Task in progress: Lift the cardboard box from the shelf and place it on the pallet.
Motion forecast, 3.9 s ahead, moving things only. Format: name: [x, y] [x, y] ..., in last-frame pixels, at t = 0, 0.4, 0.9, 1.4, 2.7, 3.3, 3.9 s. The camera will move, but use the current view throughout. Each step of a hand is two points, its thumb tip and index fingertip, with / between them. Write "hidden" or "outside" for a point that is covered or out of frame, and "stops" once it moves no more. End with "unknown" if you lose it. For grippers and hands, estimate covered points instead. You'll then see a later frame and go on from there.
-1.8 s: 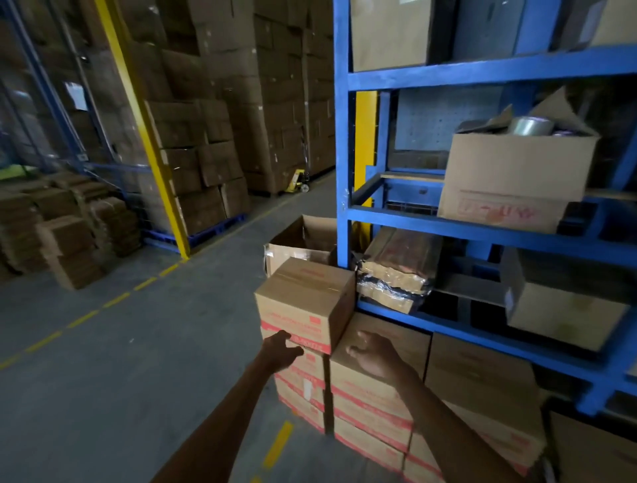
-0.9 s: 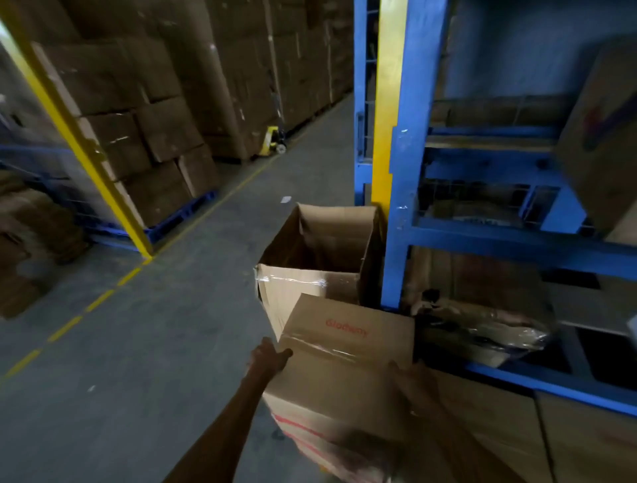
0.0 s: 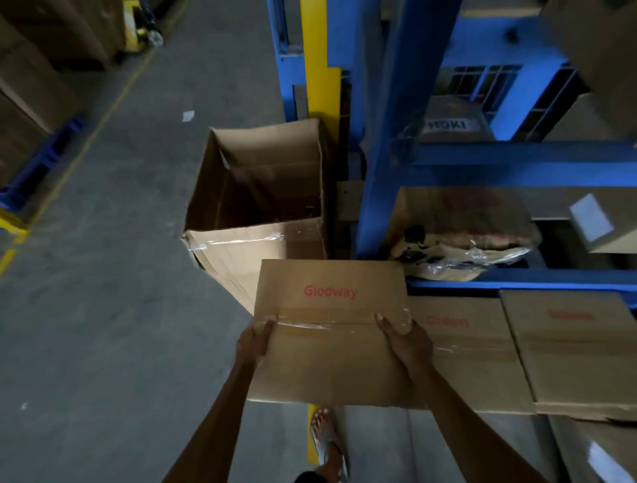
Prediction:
cardboard box with red Glodway print: [331, 332] [400, 425] outside outside outside outside outside
left hand: [275, 314]/[271, 325] [327, 420]/[316, 417] outside outside outside outside outside
right hand: [379, 314]/[392, 321] [479, 431]/[482, 411] outside unknown

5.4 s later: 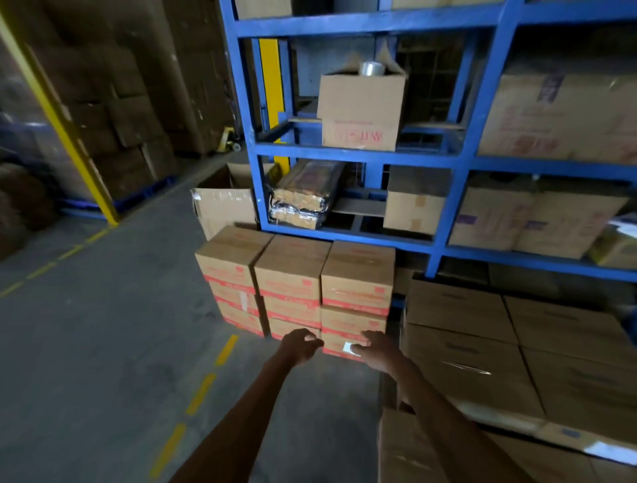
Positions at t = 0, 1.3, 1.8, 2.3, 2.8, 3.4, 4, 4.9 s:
cardboard box with red Glodway print: [358, 276] [358, 263] [359, 277] [360, 280] [364, 282] [353, 282] [388, 357] outside
left hand: [323, 341]/[316, 343] [332, 241]/[327, 244] [340, 251]/[335, 256] [343, 257]/[330, 255] [348, 257]/[330, 255] [325, 254]/[312, 254] [347, 317]/[333, 308] outside
right hand: [349, 347]/[359, 336] [376, 251]/[383, 254] [381, 254]/[398, 260] [381, 264]/[395, 269] [386, 268]/[399, 278] [385, 268]/[399, 284] [436, 359]/[461, 373] outside

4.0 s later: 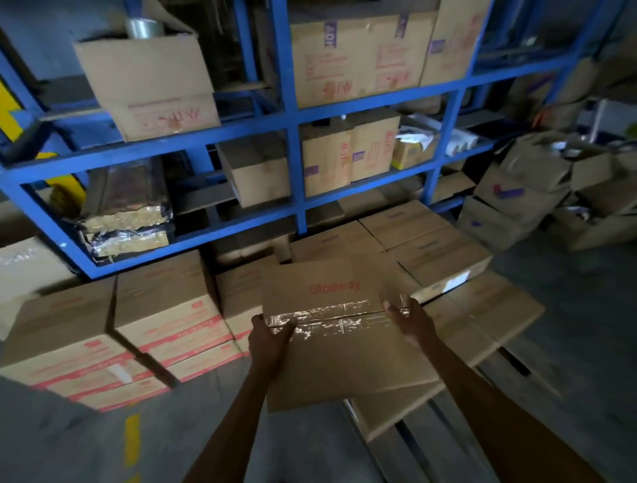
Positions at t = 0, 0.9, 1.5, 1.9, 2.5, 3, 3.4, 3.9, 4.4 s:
cardboard box with red Glodway print: [343, 329] [590, 374] [588, 293] [533, 279] [509, 284] [502, 285] [500, 288] [476, 288] [476, 288]
left hand: [297, 321]/[273, 321] [556, 359]/[516, 356] [566, 288]/[538, 292] [521, 279]/[501, 287] [507, 282]/[487, 292] [503, 281]/[481, 290] [496, 287]/[478, 294] [544, 325]/[547, 327] [488, 469]/[476, 466]
right hand: [385, 305]/[400, 302] outside/[636, 349] [617, 269]/[614, 272] [560, 256]/[557, 259] [535, 262]/[533, 266] [531, 263]/[530, 265] [529, 267]/[533, 268] [546, 301]/[536, 299] [491, 398]/[466, 386]

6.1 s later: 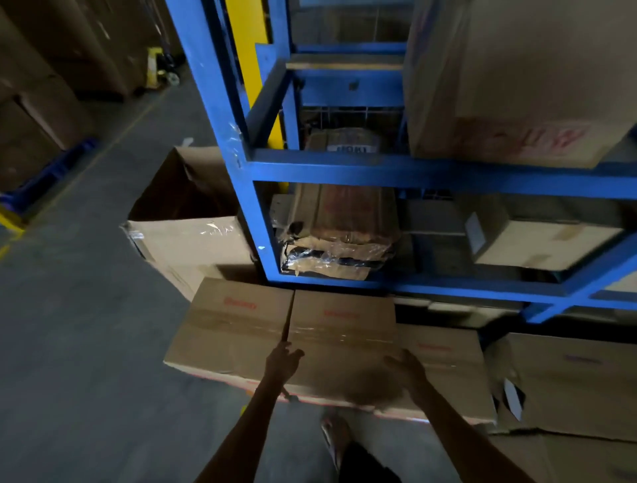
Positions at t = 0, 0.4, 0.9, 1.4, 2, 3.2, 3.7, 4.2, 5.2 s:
cardboard box with red Glodway print: [341, 344] [343, 353] [343, 358] [358, 375] outside outside outside outside outside
left hand: [301, 353]/[295, 348] [295, 341]/[288, 340] [306, 334]/[295, 343] [318, 354]/[294, 349] outside outside outside outside outside
right hand: [379, 362]/[392, 359] [372, 331]/[382, 341] [374, 332]/[394, 347] [403, 364]/[416, 378] outside unknown

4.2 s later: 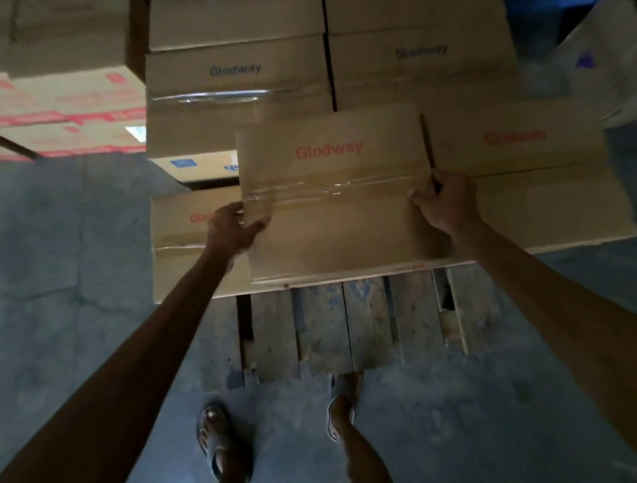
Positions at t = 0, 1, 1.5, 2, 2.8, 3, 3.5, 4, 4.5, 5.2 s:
cardboard box with red Glodway print: [338, 194] [366, 209] stops
left hand: [271, 222]/[253, 212] [250, 247]/[229, 234] outside unknown
right hand: [407, 191]/[418, 184] [330, 261]/[345, 234] unknown

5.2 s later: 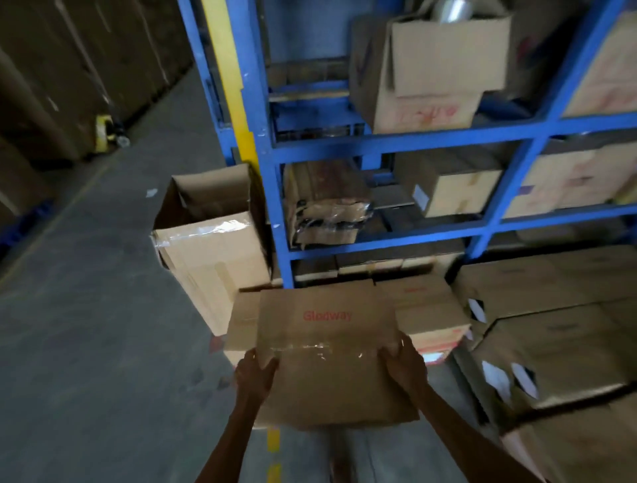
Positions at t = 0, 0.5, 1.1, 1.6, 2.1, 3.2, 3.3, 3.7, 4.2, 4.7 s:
cardboard box with red Glodway print: [331, 356] [472, 415] outside outside outside outside outside stops
left hand: [278, 359]/[258, 355] [474, 448]/[437, 431] outside outside outside outside outside outside outside [589, 421]/[550, 404]
right hand: [381, 346]/[398, 333] [627, 456]/[633, 432] outside outside outside outside outside outside outside [609, 402]/[593, 384]

